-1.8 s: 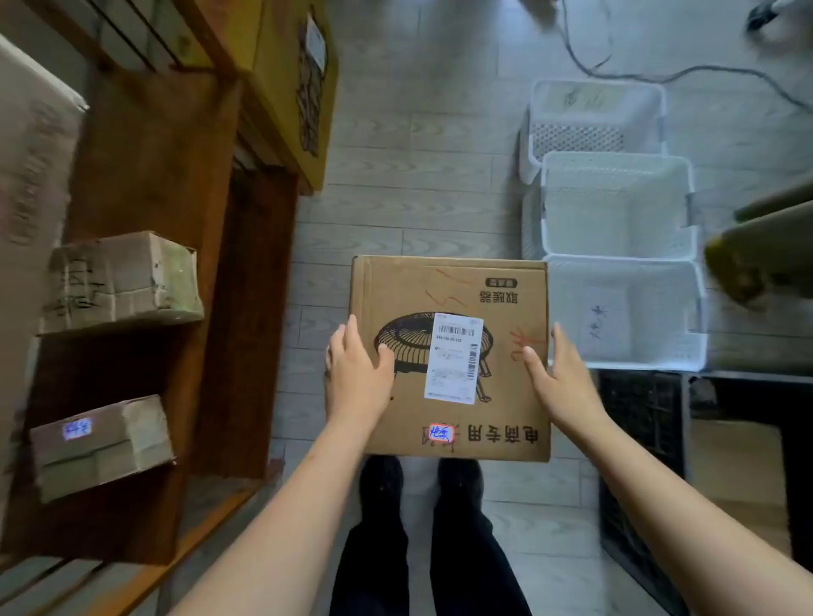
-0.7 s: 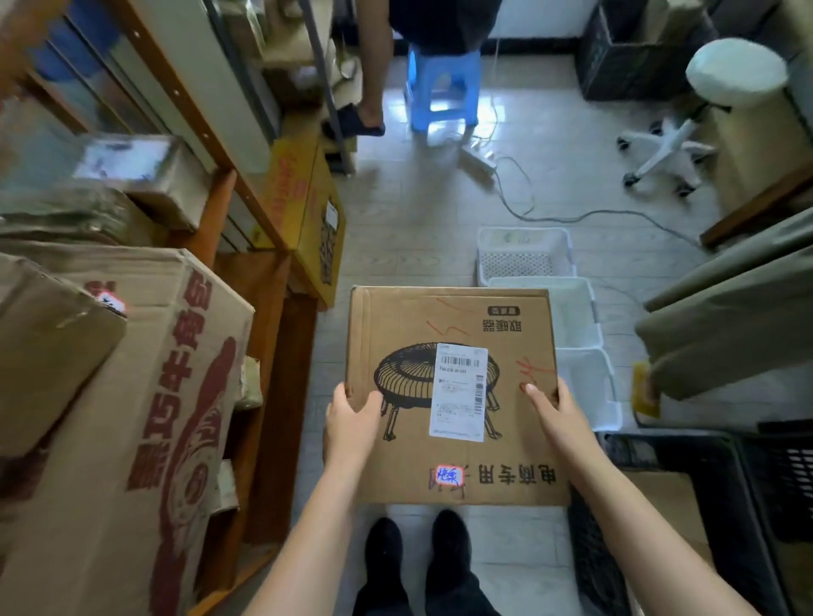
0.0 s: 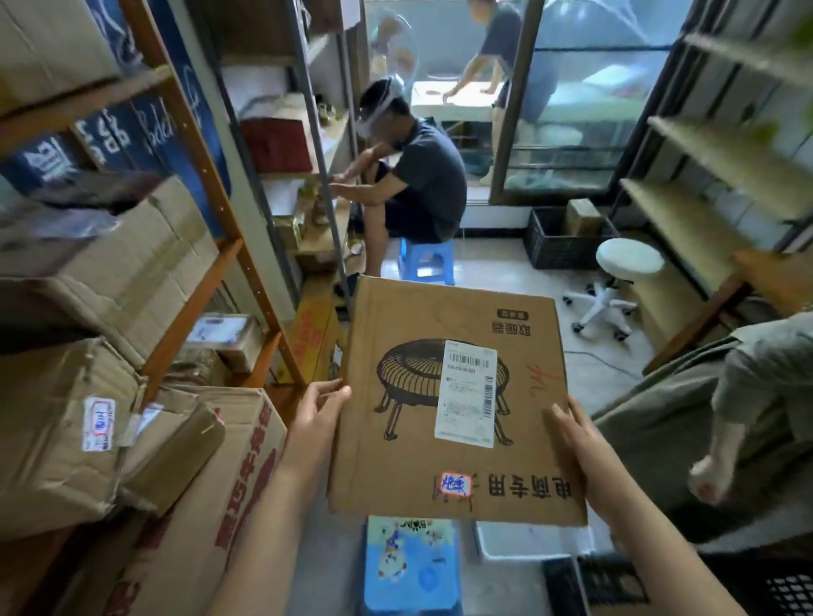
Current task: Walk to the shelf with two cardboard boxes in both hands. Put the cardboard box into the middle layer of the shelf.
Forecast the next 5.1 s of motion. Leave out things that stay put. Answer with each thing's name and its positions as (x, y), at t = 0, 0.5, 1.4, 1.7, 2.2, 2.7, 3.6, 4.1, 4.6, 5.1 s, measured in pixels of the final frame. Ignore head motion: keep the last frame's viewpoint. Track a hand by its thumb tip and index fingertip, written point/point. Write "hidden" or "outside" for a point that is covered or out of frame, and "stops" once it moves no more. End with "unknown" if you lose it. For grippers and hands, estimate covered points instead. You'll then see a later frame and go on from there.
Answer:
square cardboard box with heater picture: (457, 392) (412, 352) (402, 255) (440, 190) (490, 137) (528, 118) (621, 108) (658, 97) (678, 92) (677, 87)
left hand: (350, 389)/(348, 386) (310, 351)/(294, 344) (325, 250)/(312, 243) (382, 186)/(370, 183) (445, 129)/(438, 132) (488, 109)/(492, 108) (589, 94)/(594, 93) (629, 86)/(632, 87) (655, 79)/(659, 83) (660, 70)/(665, 79)
right hand: (543, 404)/(547, 388) (512, 371)/(513, 344) (480, 268)/(475, 257) (499, 206)/(494, 198) (537, 148)/(540, 147) (561, 127)/(573, 133) (647, 115)/(662, 127) (685, 89)/(700, 117) (698, 92)/(708, 103) (693, 90)/(699, 102)

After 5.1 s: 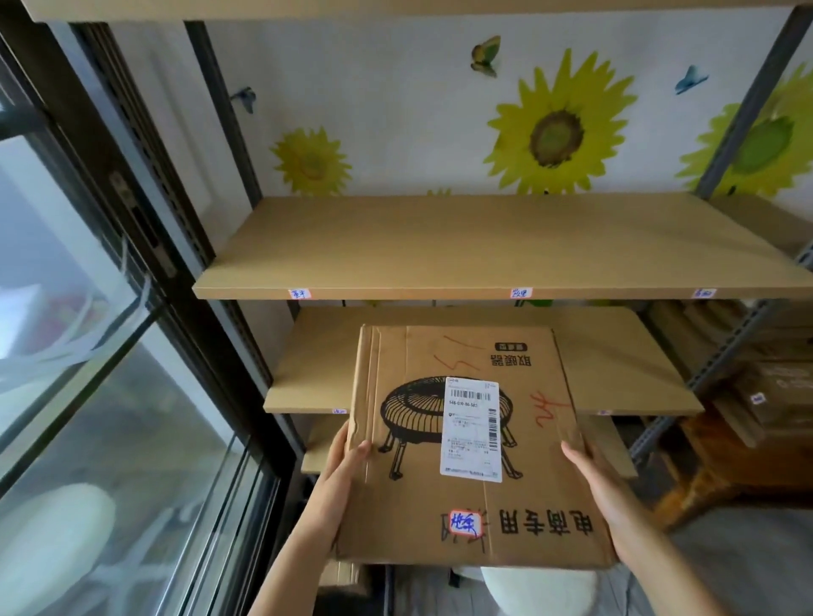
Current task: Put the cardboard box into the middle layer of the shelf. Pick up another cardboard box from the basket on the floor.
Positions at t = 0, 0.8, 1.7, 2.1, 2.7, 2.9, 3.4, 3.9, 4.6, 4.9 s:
square cardboard box with heater picture: (466, 436) (464, 420) (471, 373) (473, 367) (475, 362) (475, 359) (490, 345) stops
left hand: (369, 438)/(358, 416) (376, 416)/(367, 399) (410, 381)/(405, 378) (419, 359)/(412, 359) (426, 374)/(412, 363) (425, 374)/(399, 367) (390, 406)/(381, 389) (315, 506)/(304, 484) (275, 552)/(266, 539) (290, 545)/(278, 539)
right hand: (562, 437)/(560, 427) (551, 399)/(546, 398) (543, 362)/(534, 375) (535, 354)/(543, 360) (543, 368)/(552, 350) (543, 373)/(557, 356) (506, 380)/(507, 362) (409, 480)/(410, 454) (342, 544)/(360, 535) (353, 543)/(370, 539)

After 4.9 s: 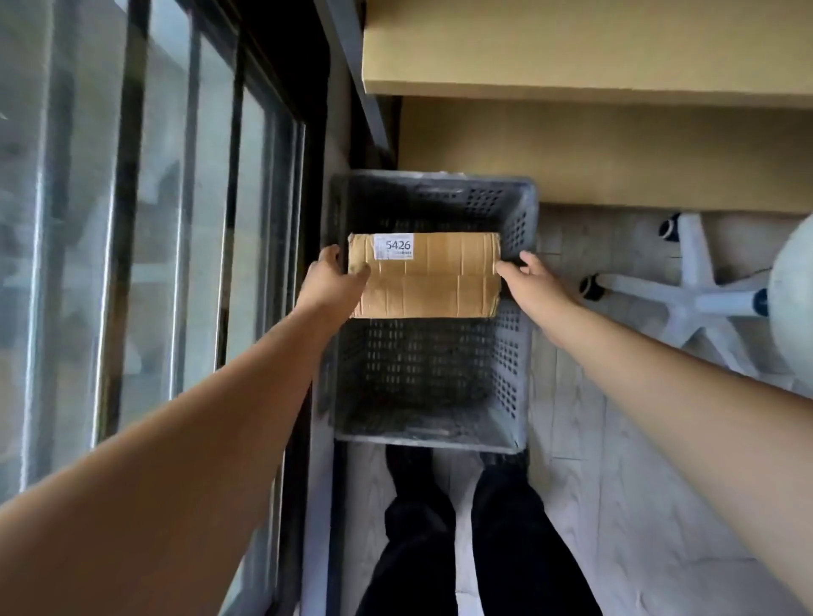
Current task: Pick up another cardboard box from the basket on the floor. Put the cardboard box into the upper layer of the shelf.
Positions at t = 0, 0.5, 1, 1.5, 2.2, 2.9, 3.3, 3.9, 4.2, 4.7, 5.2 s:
taped cardboard box with 5426 label: (424, 274) (427, 278) (435, 334) (451, 368) (494, 429) (638, 238) hidden hidden hidden hidden hidden
left hand: (364, 260)/(333, 245) (367, 227)/(362, 255) (359, 285)/(372, 312) (275, 376)/(319, 432) unknown
right hand: (497, 260)/(519, 252) (496, 221)/(489, 254) (515, 267)/(495, 308) (735, 301)/(631, 353) unknown

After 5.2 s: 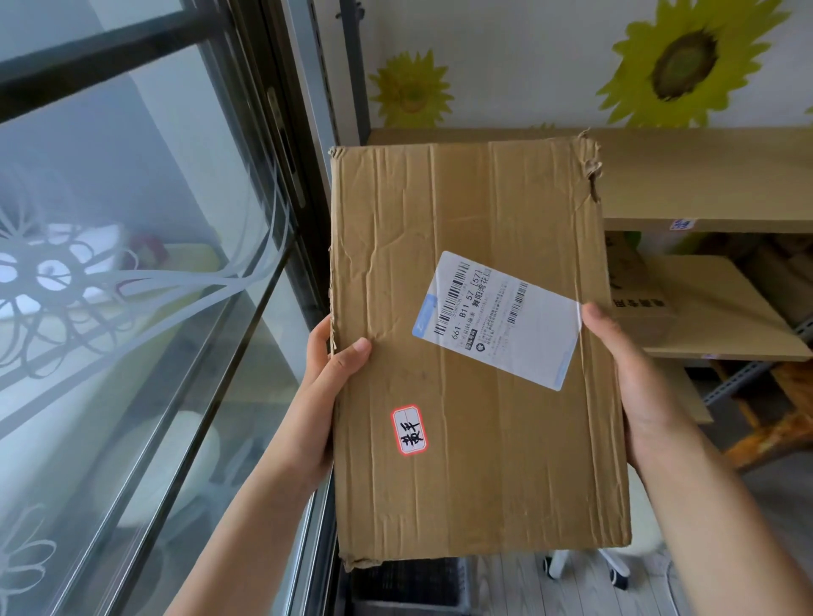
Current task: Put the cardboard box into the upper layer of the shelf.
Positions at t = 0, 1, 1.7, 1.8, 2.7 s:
taped cardboard box with 5426 label: (475, 345) (460, 398) (461, 285) (459, 245) (460, 83)
left hand: (363, 351)/(361, 314) (394, 387)/(384, 372) (377, 317)/(385, 318) (376, 272)/(383, 286) (395, 71)/(400, 90)
right hand: (589, 310)/(547, 314) (532, 359)/(520, 366) (567, 245)/(562, 235) (576, 231)/(564, 221) (537, 67)/(519, 96)

